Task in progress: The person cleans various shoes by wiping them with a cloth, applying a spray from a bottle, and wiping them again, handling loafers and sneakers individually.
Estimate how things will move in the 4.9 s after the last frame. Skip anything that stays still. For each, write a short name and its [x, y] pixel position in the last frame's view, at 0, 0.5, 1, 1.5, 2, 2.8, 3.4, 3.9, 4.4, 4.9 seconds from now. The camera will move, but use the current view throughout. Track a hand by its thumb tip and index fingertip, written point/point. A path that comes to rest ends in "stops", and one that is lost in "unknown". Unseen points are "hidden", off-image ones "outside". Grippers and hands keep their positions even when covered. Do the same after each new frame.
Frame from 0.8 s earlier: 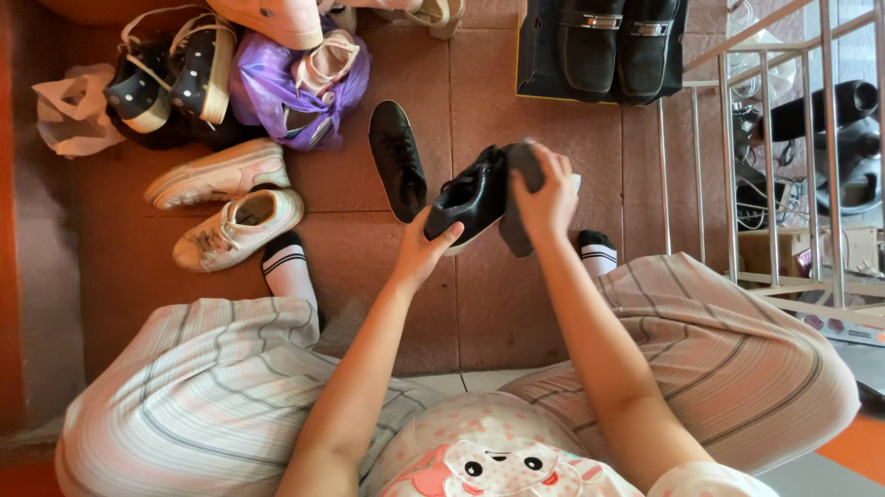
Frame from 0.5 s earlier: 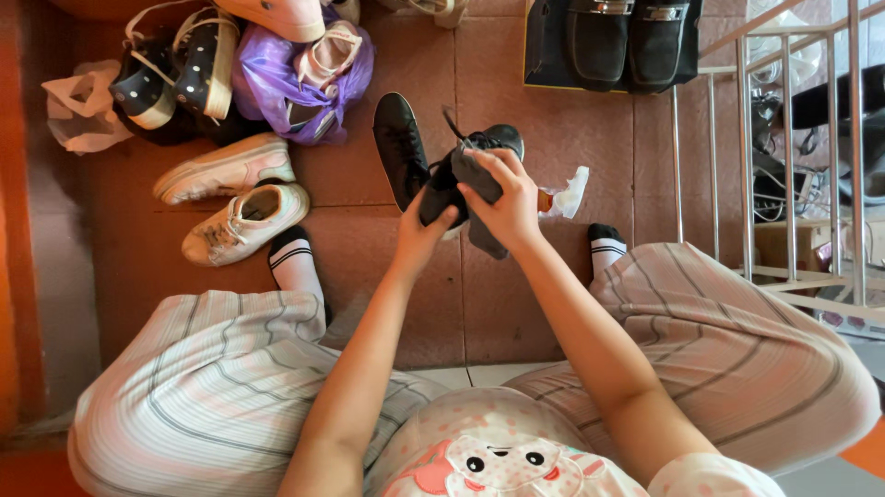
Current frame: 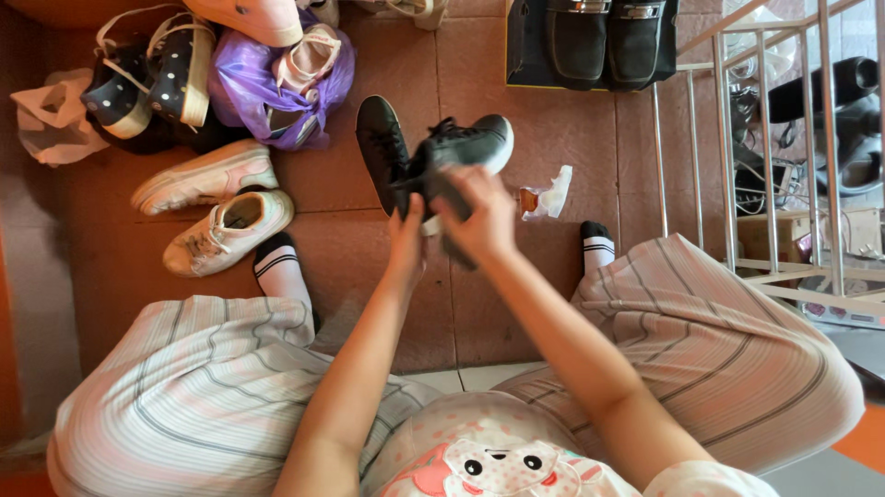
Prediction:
black sneaker with white sole: [455, 160] [458, 174] [457, 175] [463, 174] [461, 175] [465, 167] [464, 171] [464, 165] [474, 184] [474, 232]
dark grey cloth: [448, 207] [490, 193] [491, 193] [514, 190] [518, 196] [520, 190] [512, 182] [455, 213] [450, 233] [428, 199]
left hand: [415, 197]/[427, 190] [403, 195]/[431, 193] [407, 194]/[434, 208] [429, 209]/[429, 210] [423, 206]/[429, 213] [433, 207]/[433, 207] [441, 210]/[437, 197] [453, 218]/[437, 192] [433, 233]/[431, 190] [409, 190]/[400, 170]
right hand: [441, 203]/[448, 173] [485, 178]/[491, 154] [480, 192]/[488, 162] [510, 174]/[522, 148] [518, 178]/[525, 154] [523, 169]/[541, 152] [522, 153]/[555, 132] [471, 201]/[455, 168] [488, 230]/[495, 139] [455, 215]/[487, 169]

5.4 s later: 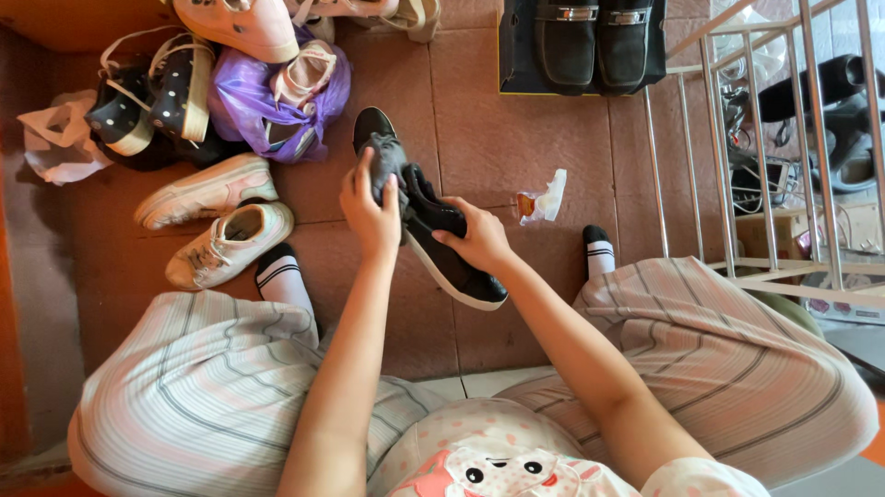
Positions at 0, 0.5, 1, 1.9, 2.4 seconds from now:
black sneaker with white sole: [445, 248] [453, 252] [451, 251] [450, 201] [445, 196]
dark grey cloth: [386, 168] [402, 179] [391, 214] [396, 222] [470, 215]
left hand: [396, 178]/[371, 151] [400, 182]/[388, 158] [388, 190]/[401, 193] [382, 204]/[376, 198] [430, 220]/[419, 204]
right hand: [436, 238]/[444, 202] [446, 237]/[455, 203] [459, 250]/[450, 216] [465, 213]/[443, 200] [472, 201]/[479, 181]

